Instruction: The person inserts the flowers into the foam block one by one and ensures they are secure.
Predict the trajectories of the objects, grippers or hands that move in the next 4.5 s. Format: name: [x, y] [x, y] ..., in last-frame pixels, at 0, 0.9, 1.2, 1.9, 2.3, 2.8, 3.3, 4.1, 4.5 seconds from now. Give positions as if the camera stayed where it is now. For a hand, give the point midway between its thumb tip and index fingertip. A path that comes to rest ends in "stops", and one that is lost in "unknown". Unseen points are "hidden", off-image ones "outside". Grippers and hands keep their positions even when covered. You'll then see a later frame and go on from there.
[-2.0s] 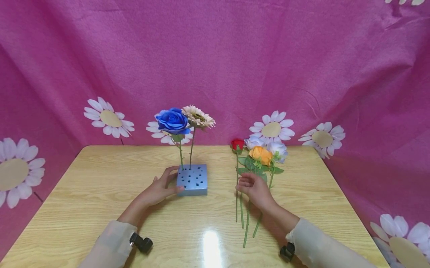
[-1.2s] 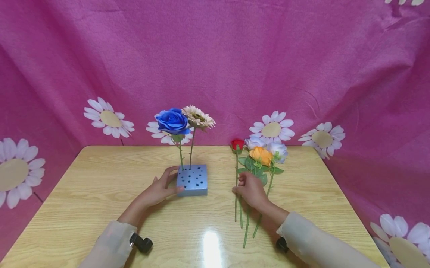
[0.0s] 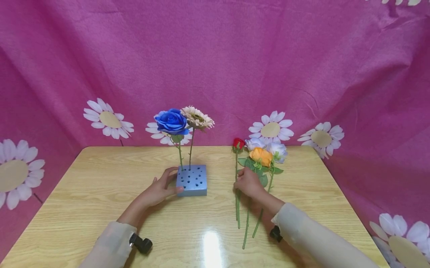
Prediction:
red rose: [236, 168] [236, 167] [234, 167] [232, 167] [231, 167] [233, 164] [232, 157] [229, 143] [229, 136]
right hand: [239, 179] [234, 174] [233, 173] [230, 177] [230, 179] [230, 179] [229, 176] [225, 168] [224, 162]

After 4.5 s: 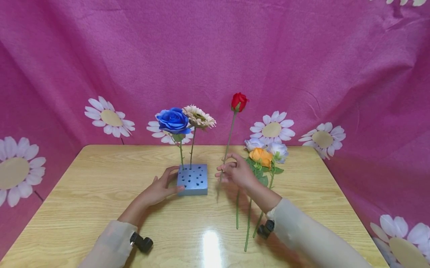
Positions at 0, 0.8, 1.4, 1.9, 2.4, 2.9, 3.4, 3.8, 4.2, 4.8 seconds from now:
red rose: [230, 136] [225, 120] [222, 116] [219, 114] [217, 114] [213, 119] [210, 121] [207, 127] stops
right hand: [225, 162] [218, 151] [213, 148] [209, 146] [208, 144] [206, 147] [205, 149] [204, 154] stops

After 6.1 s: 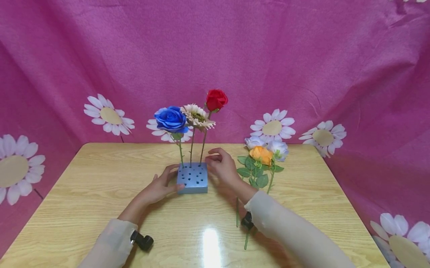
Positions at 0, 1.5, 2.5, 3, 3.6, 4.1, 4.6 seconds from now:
right hand: [210, 156] [228, 166] [239, 182] [240, 186] [239, 187] [240, 187] [240, 183]

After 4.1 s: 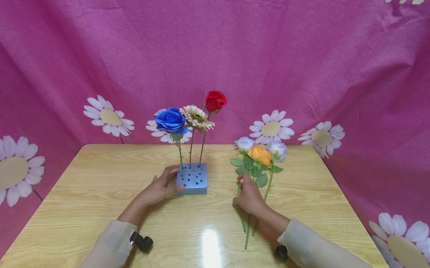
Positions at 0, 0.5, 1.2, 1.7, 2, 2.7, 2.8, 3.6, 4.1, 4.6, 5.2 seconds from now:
pale lavender-white rose: [239, 171] [240, 170] [236, 171] [234, 171] [233, 169] [230, 161] [230, 158] [235, 132] [235, 120] [230, 109] [217, 104]
right hand: [239, 187] [239, 183] [233, 183] [230, 184] [229, 185] [226, 183] [226, 182] [223, 172] [220, 166] [214, 162] [204, 159]

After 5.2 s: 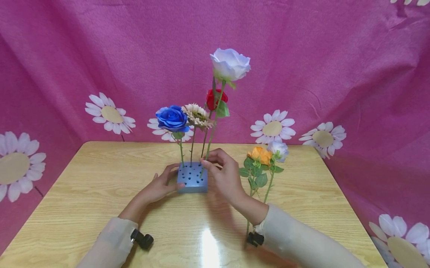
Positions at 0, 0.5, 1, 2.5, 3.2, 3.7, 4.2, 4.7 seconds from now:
pale lavender-white rose: [219, 103] [204, 108] [199, 116] [190, 122] [190, 124] [190, 123] stops
right hand: [205, 158] [196, 161] [191, 162] [187, 165] stops

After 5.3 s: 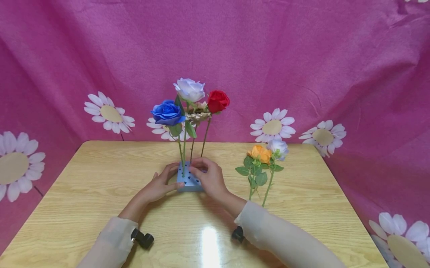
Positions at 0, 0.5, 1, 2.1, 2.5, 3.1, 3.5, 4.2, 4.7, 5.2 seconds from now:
right hand: [194, 165] [204, 165] [214, 168] [244, 179] [250, 188] [250, 195] [250, 198] [253, 194] [248, 190] [244, 190]

